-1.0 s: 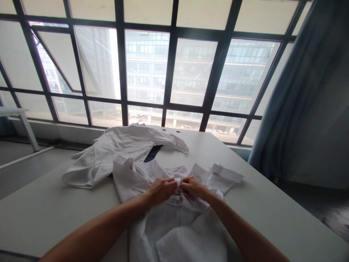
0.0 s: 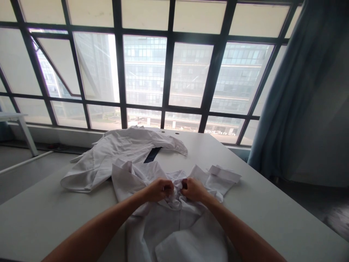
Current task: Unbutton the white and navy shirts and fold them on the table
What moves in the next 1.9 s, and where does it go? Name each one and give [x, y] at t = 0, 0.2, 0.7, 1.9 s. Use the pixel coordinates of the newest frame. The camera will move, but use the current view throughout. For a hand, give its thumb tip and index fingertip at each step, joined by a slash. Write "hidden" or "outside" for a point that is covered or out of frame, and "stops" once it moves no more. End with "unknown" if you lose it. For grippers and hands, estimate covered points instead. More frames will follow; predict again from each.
left hand: [169, 193]/[170, 195] [166, 198]/[160, 201] [164, 181]/[158, 186] unknown
right hand: [184, 190]/[186, 192] [189, 185]/[190, 188] [184, 189]/[184, 181] [182, 201]/[189, 192]

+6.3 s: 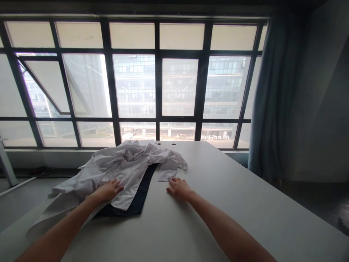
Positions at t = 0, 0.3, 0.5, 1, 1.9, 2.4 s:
white button-up shirt: [106, 178] [108, 177] [103, 180] [103, 185] [103, 185] [99, 185]
left hand: [121, 187]/[121, 181] [120, 188]/[120, 182] [124, 188]/[126, 182] [173, 208]/[173, 198] [165, 205]/[166, 202] [122, 190]/[120, 191]

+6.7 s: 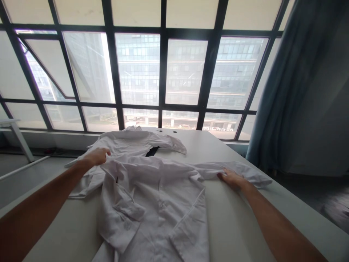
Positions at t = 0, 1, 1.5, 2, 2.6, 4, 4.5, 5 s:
white button-up shirt: [158, 204] [167, 211] [174, 209] [170, 211] [166, 195] [176, 187] [171, 181] [173, 179]
left hand: [106, 159]/[110, 156] [102, 198]/[99, 200] [137, 216]/[138, 208] [133, 225]/[133, 231] [145, 171]/[145, 172] [151, 165]/[151, 161] [162, 155]/[163, 151] [162, 155]/[164, 155]
right hand: [218, 174]/[221, 171] [253, 227]/[249, 226] [222, 210]/[221, 212] [233, 236]/[242, 239] [181, 168]/[182, 166] unknown

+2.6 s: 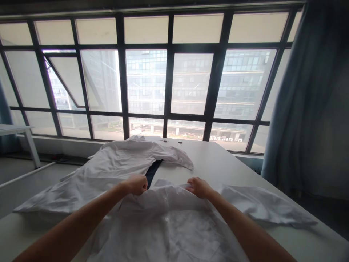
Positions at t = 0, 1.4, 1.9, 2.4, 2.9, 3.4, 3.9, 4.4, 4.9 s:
white button-up shirt: [168, 226] [180, 212] [175, 203] stops
left hand: [145, 191]/[145, 192] [153, 183]/[153, 177] [165, 171]/[166, 166] [165, 171]/[167, 171] [172, 172]/[169, 174] [170, 172]/[166, 175] [168, 171]/[168, 167] [169, 166]/[166, 165] [171, 169]/[169, 167]

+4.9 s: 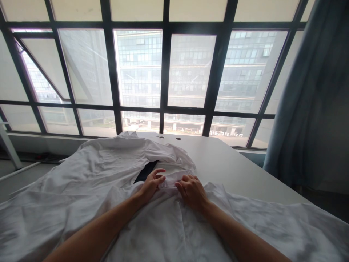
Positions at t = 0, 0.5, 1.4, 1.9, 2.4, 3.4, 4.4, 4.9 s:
left hand: [167, 178]/[165, 172] [169, 180]/[166, 172] [171, 186]/[171, 188] [160, 178]/[166, 177] [154, 175]/[159, 174] [160, 182]/[165, 181] [180, 192]/[177, 186] [172, 191]/[180, 185]
right hand: [176, 182]/[179, 190] [177, 185]/[173, 176] [176, 185]/[175, 185] [187, 179]/[187, 182] [189, 178]/[185, 179] [186, 180]/[186, 179] [184, 182]/[186, 173] [184, 181]/[178, 177]

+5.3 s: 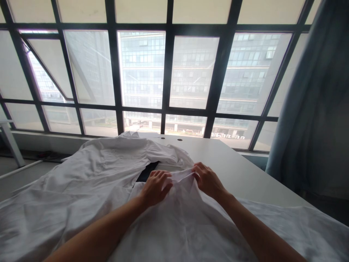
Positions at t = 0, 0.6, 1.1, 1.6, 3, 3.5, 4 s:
white button-up shirt: [179, 227] [177, 228] [178, 229] [181, 231] [178, 246] [176, 230] [174, 230]
left hand: [171, 183]/[172, 179] [168, 183]/[165, 184] [168, 186]/[168, 179] [162, 197]/[166, 177] [175, 201]/[175, 203] [173, 188]/[172, 191] [177, 185]/[172, 190]
right hand: [195, 173]/[191, 175] [197, 175]/[192, 168] [195, 171]/[193, 165] [206, 192]/[206, 190] [176, 206]/[183, 212] [174, 191]/[175, 192] [177, 183]/[176, 186]

